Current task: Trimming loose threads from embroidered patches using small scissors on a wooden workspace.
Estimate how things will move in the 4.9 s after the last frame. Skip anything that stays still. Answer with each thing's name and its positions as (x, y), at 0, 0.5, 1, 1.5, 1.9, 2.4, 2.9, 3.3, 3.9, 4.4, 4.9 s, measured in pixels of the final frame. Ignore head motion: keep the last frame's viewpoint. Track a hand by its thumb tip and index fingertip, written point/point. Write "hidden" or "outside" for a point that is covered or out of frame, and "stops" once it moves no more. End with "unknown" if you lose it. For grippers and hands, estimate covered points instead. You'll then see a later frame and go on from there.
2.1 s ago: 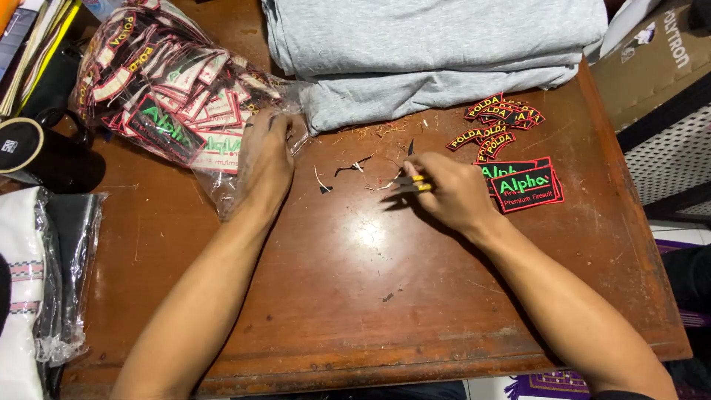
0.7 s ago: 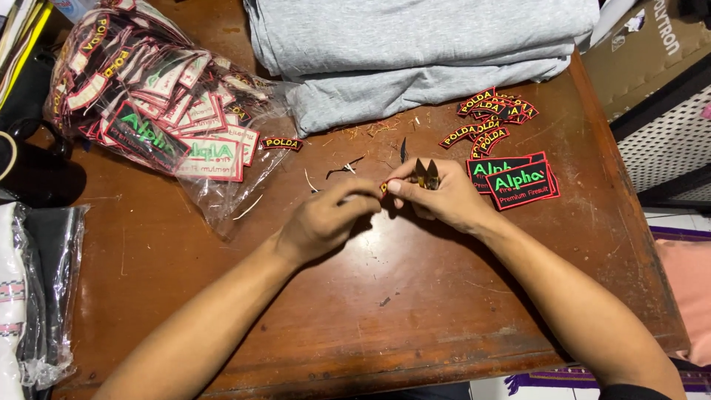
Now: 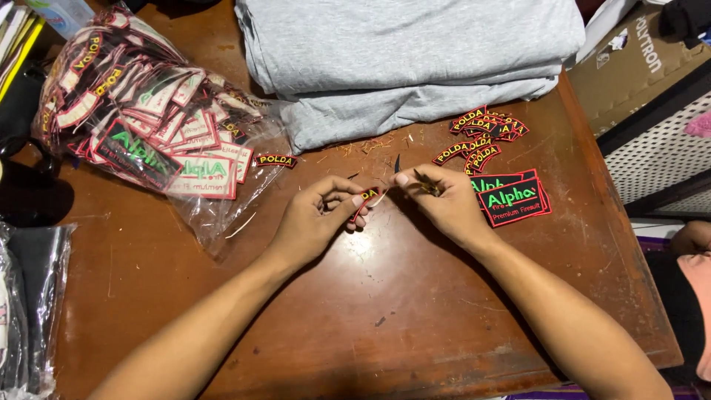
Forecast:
yellow-handled thread snips: (425, 186) (394, 182) (396, 181) (394, 186) (389, 185) (391, 186) (390, 187) (389, 191) (386, 194) (397, 175) (391, 185)
curved POLDA patch: (363, 203) (352, 194) (351, 197) (351, 207) (348, 198) (351, 197) (354, 205) (357, 208) (353, 212) (349, 206) (348, 203)
left hand: (359, 200)/(364, 190) (351, 188)/(358, 183) (353, 185)/(361, 191) (354, 191)/(362, 200) (344, 184)/(353, 177) (347, 182)/(351, 176) (352, 189)/(359, 183) (353, 195)/(359, 189) (353, 198)/(358, 191) (351, 190)/(355, 182) (352, 189)/(357, 181)
right hand: (397, 178)/(394, 181) (390, 189)/(381, 160) (391, 198)/(378, 180) (389, 200)/(376, 188) (387, 200)/(378, 175) (390, 199)/(377, 177) (391, 200)/(374, 181) (393, 203)/(371, 185) (389, 205)/(366, 189) (398, 186)/(389, 166) (395, 192)/(373, 183)

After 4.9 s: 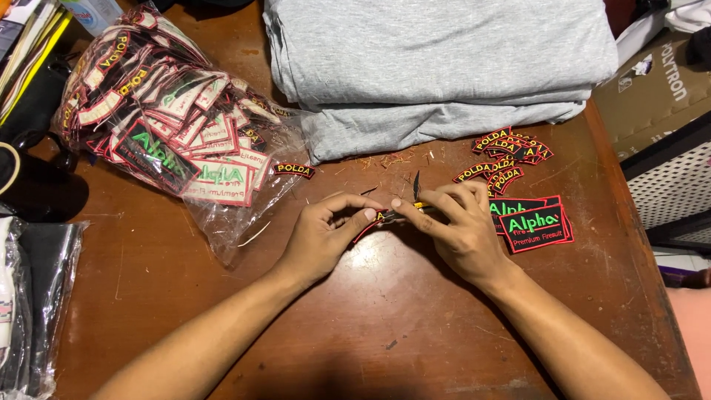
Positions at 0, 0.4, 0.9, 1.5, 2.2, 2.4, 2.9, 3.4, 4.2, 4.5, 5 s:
curved POLDA patch: (369, 224) (368, 223) (368, 225) (368, 226) (368, 223) (365, 215) (371, 216) (382, 233) (381, 240) stops
left hand: (374, 210)/(380, 202) (373, 208)/(380, 201) (372, 209)/(379, 204) (374, 210)/(379, 204) (371, 209)/(376, 202) (364, 203)/(367, 192) (371, 210)/(372, 184) (378, 219)/(376, 200) (375, 216)/(359, 211) (376, 218)/(353, 212) (378, 217)/(352, 212)

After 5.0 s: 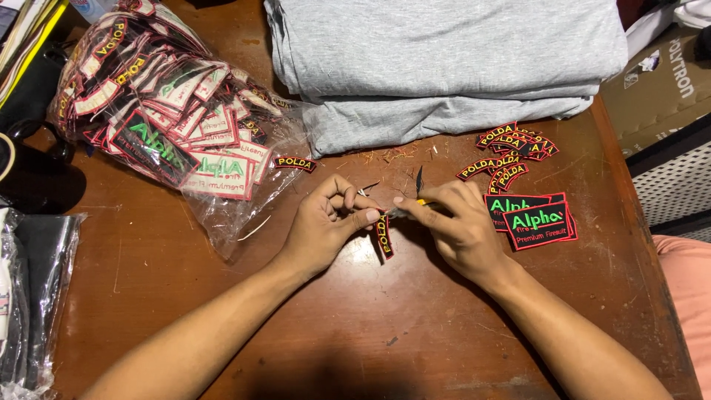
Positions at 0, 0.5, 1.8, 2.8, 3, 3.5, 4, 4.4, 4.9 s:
yellow-handled thread snips: (417, 206) (418, 202) (410, 247) (439, 218) (433, 204) (428, 200) (426, 203) (425, 206) (421, 209)
curved POLDA patch: (382, 236) (382, 232) (388, 265) (384, 229) (376, 219) (367, 213) stops
left hand: (381, 213)/(354, 207) (376, 209)/(360, 200) (367, 203)/(364, 193) (389, 225)/(393, 221) (380, 218)/(382, 217) (370, 206)/(377, 204) (376, 208)/(390, 207) (383, 218)/(389, 212) (382, 216)/(388, 211)
right hand: (425, 211)/(401, 206) (419, 212)/(404, 194) (401, 252)/(379, 232) (413, 214)/(406, 219) (411, 231)/(418, 174) (416, 215)/(405, 192) (419, 216)/(403, 197) (416, 225)/(401, 203) (408, 219)/(397, 203)

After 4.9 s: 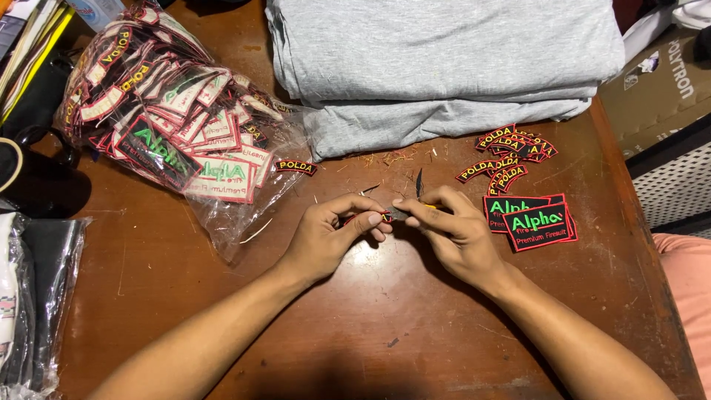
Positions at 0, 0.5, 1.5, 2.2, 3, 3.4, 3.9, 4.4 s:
curved POLDA patch: (370, 218) (370, 218) (373, 224) (373, 224) (376, 210) (376, 217) (382, 214) (384, 215)
left hand: (382, 217)/(387, 212) (381, 216)/(387, 212) (380, 221)/(388, 221) (382, 223)/(389, 222) (370, 207)/(383, 196) (377, 210)/(381, 200) (376, 213)/(375, 198) (377, 214)/(375, 200)
right hand: (407, 220)/(396, 204) (416, 221)/(403, 205) (423, 218)/(398, 211) (421, 219)/(401, 215) (420, 210)/(401, 202) (424, 208)/(402, 196) (419, 208)/(402, 194) (415, 214)/(402, 197)

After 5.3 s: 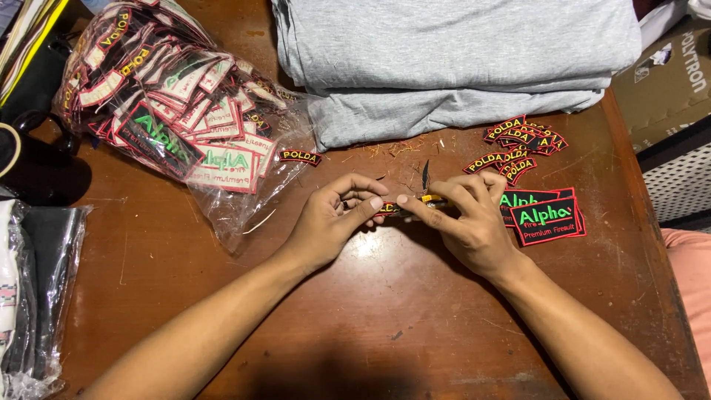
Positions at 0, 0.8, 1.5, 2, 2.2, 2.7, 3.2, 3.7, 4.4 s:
left hand: (379, 201)/(385, 189) (382, 204)/(383, 190) (379, 200)/(381, 190) (380, 201)/(380, 190) (381, 203)/(381, 192) (381, 203)/(381, 194) (379, 202)/(380, 192) (380, 202)/(379, 193) (376, 194)/(378, 175)

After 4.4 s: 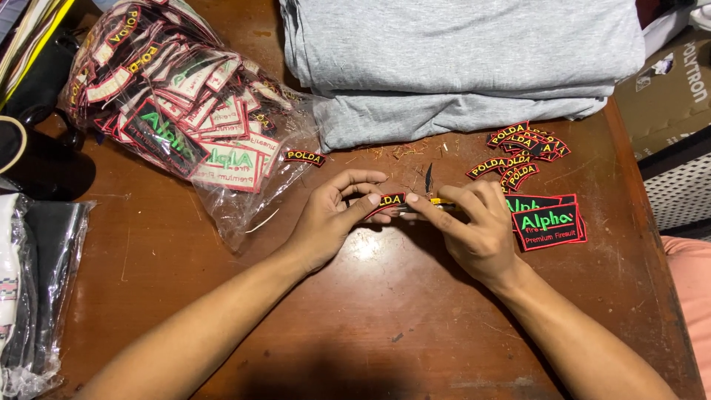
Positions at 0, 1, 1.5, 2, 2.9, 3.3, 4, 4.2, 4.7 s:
curved POLDA patch: (386, 201) (393, 211) (399, 218) (404, 218) (399, 217) (399, 217) (399, 218) (398, 219) (397, 212)
left hand: (380, 196)/(381, 178) (393, 216)/(395, 194) (391, 211)/(392, 205) (392, 212)/(391, 213) (388, 207)/(392, 204) (387, 207)/(391, 204) (389, 208)/(393, 205) (389, 209)/(393, 206) (387, 202)/(388, 197)

